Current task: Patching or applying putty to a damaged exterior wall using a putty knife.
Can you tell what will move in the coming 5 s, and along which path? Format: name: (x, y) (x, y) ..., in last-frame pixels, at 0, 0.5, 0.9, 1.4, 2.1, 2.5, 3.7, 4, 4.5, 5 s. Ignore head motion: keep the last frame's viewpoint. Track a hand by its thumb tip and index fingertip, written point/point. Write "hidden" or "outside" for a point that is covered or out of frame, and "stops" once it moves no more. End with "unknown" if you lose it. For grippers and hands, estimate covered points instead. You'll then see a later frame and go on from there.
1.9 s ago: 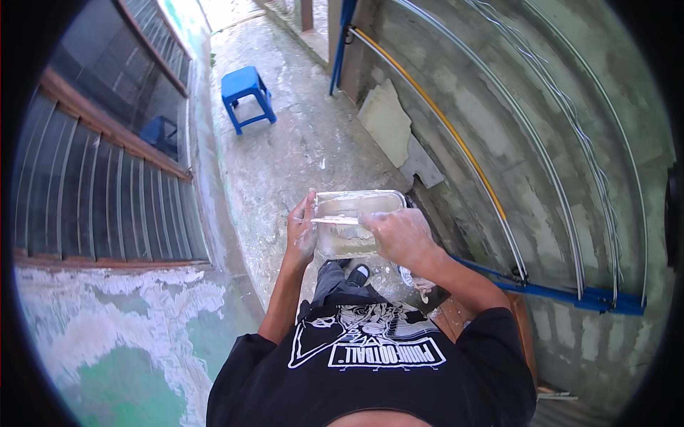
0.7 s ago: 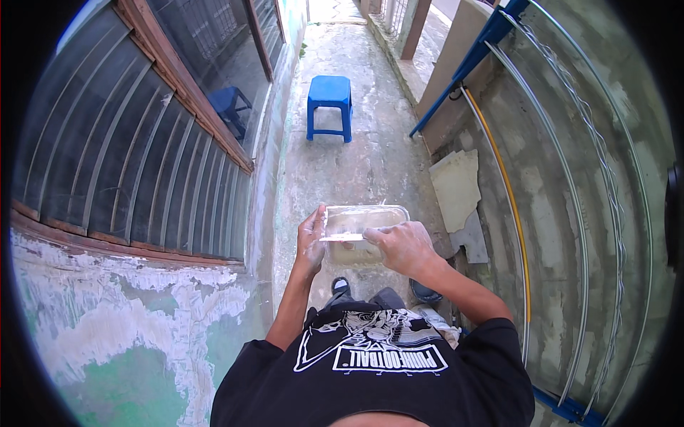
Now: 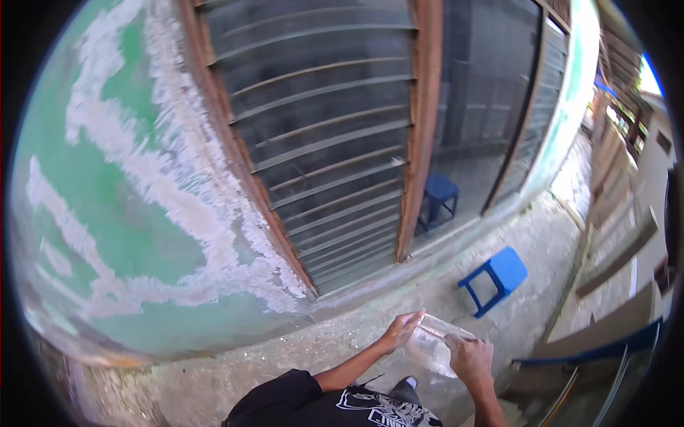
rectangular plastic putty tub: (436, 347) (390, 337) (329, 361) (260, 382) (172, 345) (147, 297) (150, 294) (149, 299) stops
wide pink-stained putty scraper: (436, 334) (380, 337) (318, 362) (236, 385) (133, 318) (74, 227) (63, 107) hidden (54, 88) (64, 109)
left hand: (422, 312)/(427, 319) (355, 323)/(365, 322) (287, 357)/(300, 351) (212, 380)/(230, 374) (135, 338)/(149, 331) (117, 288)/(130, 285) (125, 277)/(138, 280) (125, 281)/(137, 284) (125, 285)/(137, 287) (127, 288)/(138, 290)
right hand: (451, 348)/(445, 339) (408, 338)/(395, 336) (340, 362)/(328, 360) (257, 387)/(248, 380) (141, 327)/(138, 312) (81, 234)/(80, 219) (69, 116)/(71, 100) (64, 79)/(71, 75) (60, 104)/(68, 95) (72, 119)/(78, 109)

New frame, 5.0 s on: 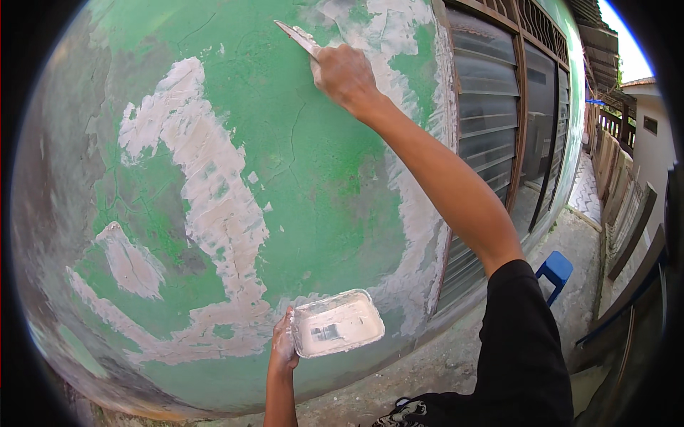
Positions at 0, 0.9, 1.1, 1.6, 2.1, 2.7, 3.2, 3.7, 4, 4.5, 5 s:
rectangular plastic putty tub: (337, 323) (336, 332) (329, 339) (330, 341) (331, 343) (334, 343) (331, 342) (325, 347) (327, 347) (331, 346) (333, 348)
wide pink-stained putty scraper: (302, 39) outside outside outside outside (297, 13) (287, 71) outside (279, 9) (262, 28) (291, 54)
left hand: (289, 311)/(306, 313) (287, 324)/(304, 325) (281, 331)/(297, 331) unknown
right hand: (323, 59)/(325, 56) outside (290, 18)/(292, 19) outside (291, 5)/(297, 4) (318, 34)/(307, 17) (309, 84)/(300, 64) (281, 10)/(283, 5) outside (287, 33)/(290, 29) (310, 73)/(300, 52)

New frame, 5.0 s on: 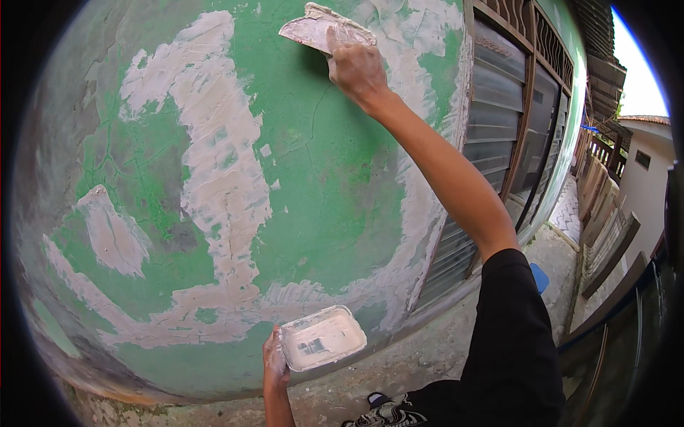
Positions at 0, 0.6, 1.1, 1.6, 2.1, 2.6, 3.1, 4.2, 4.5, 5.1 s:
rectangular plastic putty tub: (322, 338) (315, 353) (318, 355) (318, 360) (316, 362) (331, 358) (405, 347) (517, 287) (539, 269) (555, 263)
wide pink-stained putty scraper: (323, 30) (297, 25) (300, 13) (311, 7) outside (286, 65) (426, 292) (514, 267) (533, 257) (553, 255)
left hand: (275, 329)/(290, 330) (267, 346)/(283, 344) (269, 351)/(284, 350) (270, 354)/(285, 353) (268, 358)/(283, 357) (284, 354)/(299, 352) (363, 336)/(374, 336) (502, 273)/(500, 276) (527, 253)/(525, 259) (547, 249)/(543, 256)
right hand: (338, 53)/(332, 30) (330, 42)/(323, 30) (304, 33)/(307, 26) (314, 21)/(318, 11) outside (300, 91)/(297, 89) (438, 291)/(433, 287) (517, 266)/(511, 260) (547, 244)/(545, 239) (566, 260)/(563, 261)

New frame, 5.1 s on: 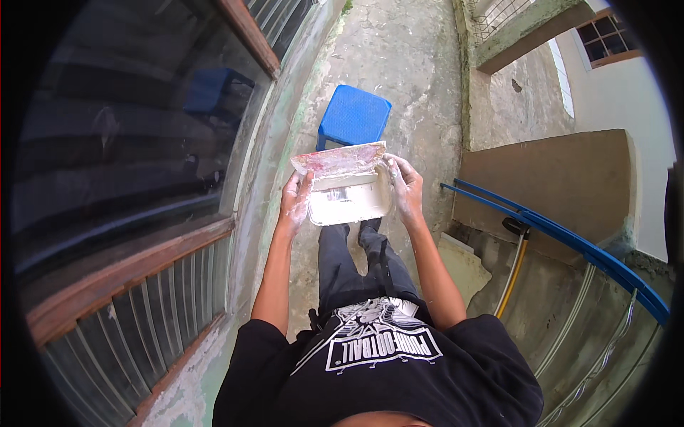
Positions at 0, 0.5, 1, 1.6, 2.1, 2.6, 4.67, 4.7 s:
rectangular plastic putty tub: (349, 193) (353, 138) (350, 135) (347, 141) (341, 183) (323, 284) (303, 363) (304, 364)
wide pink-stained putty scraper: (340, 164) (356, 123) (354, 124) (350, 128) (333, 166) (304, 281) (295, 363) (296, 364)
blue plastic stool: (354, 121) (354, 121) (357, 118) (355, 124) (337, 158) (297, 274) (290, 359) (291, 361)
left hand: (310, 172)/(315, 168) (341, 119)/(342, 121) (340, 121)/(333, 121) (335, 125)/(328, 128) (316, 176)/(311, 180) (303, 302)/(306, 300) (301, 373)/(305, 368) (301, 373)/(305, 369)
right hand: (389, 163)/(384, 157) (381, 131)/(379, 131) (373, 131)/(377, 130) (370, 135)/(384, 135) (361, 161)/(373, 148) (314, 259)/(308, 236) (285, 356)/(280, 344) (285, 357)/(280, 345)

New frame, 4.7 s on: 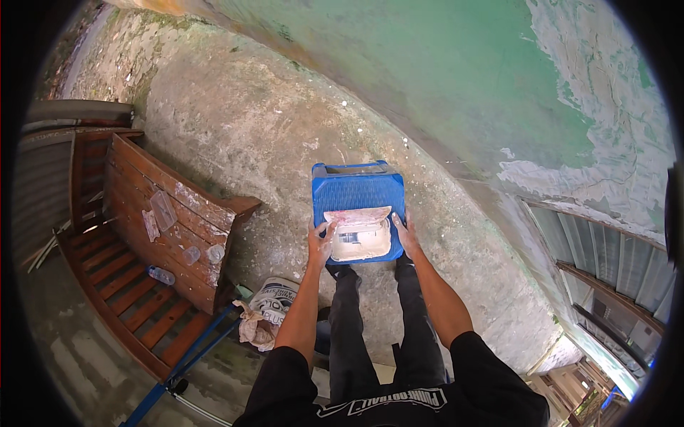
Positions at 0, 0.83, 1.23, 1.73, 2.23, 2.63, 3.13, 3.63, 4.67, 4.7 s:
rectangular plastic putty tub: (359, 239) (334, 370) outside (629, 295) hidden hidden hidden hidden hidden hidden
wide pink-stained putty scraper: (357, 218) (331, 332) outside hidden hidden hidden hidden hidden hidden hidden
blue plastic stool: (358, 205) (395, 185) stops
left hand: (337, 224)/(334, 227) (235, 337)/(280, 321) (158, 423)/(252, 392) unknown
right hand: (395, 216)/(404, 207) (408, 335)/(409, 308) outside unknown

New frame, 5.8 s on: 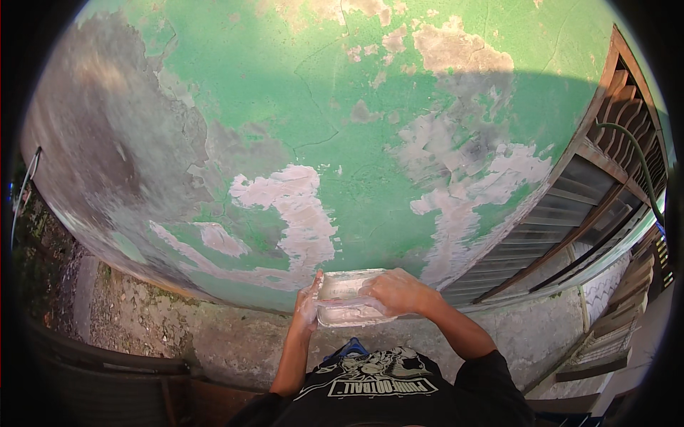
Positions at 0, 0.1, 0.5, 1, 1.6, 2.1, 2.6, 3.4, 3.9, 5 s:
rectangular plastic putty tub: (353, 297) (352, 296) (352, 295) (350, 296) (354, 302) (351, 305) (348, 310) (343, 306) (351, 293) (348, 282)
wide pink-stained putty scraper: (348, 304) (348, 303) (349, 301) (350, 282) (351, 284) (350, 286) (358, 285) (355, 284) (373, 268) (415, 239)
left hand: (317, 273)/(333, 282) (316, 273)/(333, 283) (315, 271)/(332, 280) (312, 273)/(328, 277) (318, 283)/(330, 283) (318, 282)/(328, 282) (316, 282)/(330, 285) (311, 280)/(327, 287) (318, 265)/(333, 274) (316, 254)/(330, 264)
right hand: (376, 302)/(365, 295) (375, 301)/(365, 294) (371, 299)/(364, 293) (368, 294)/(368, 281) (368, 299)/(365, 284) (368, 301)/(365, 286) (368, 301)/(373, 293) (363, 298)/(365, 288) (380, 284)/(386, 278) (403, 253)/(414, 241)

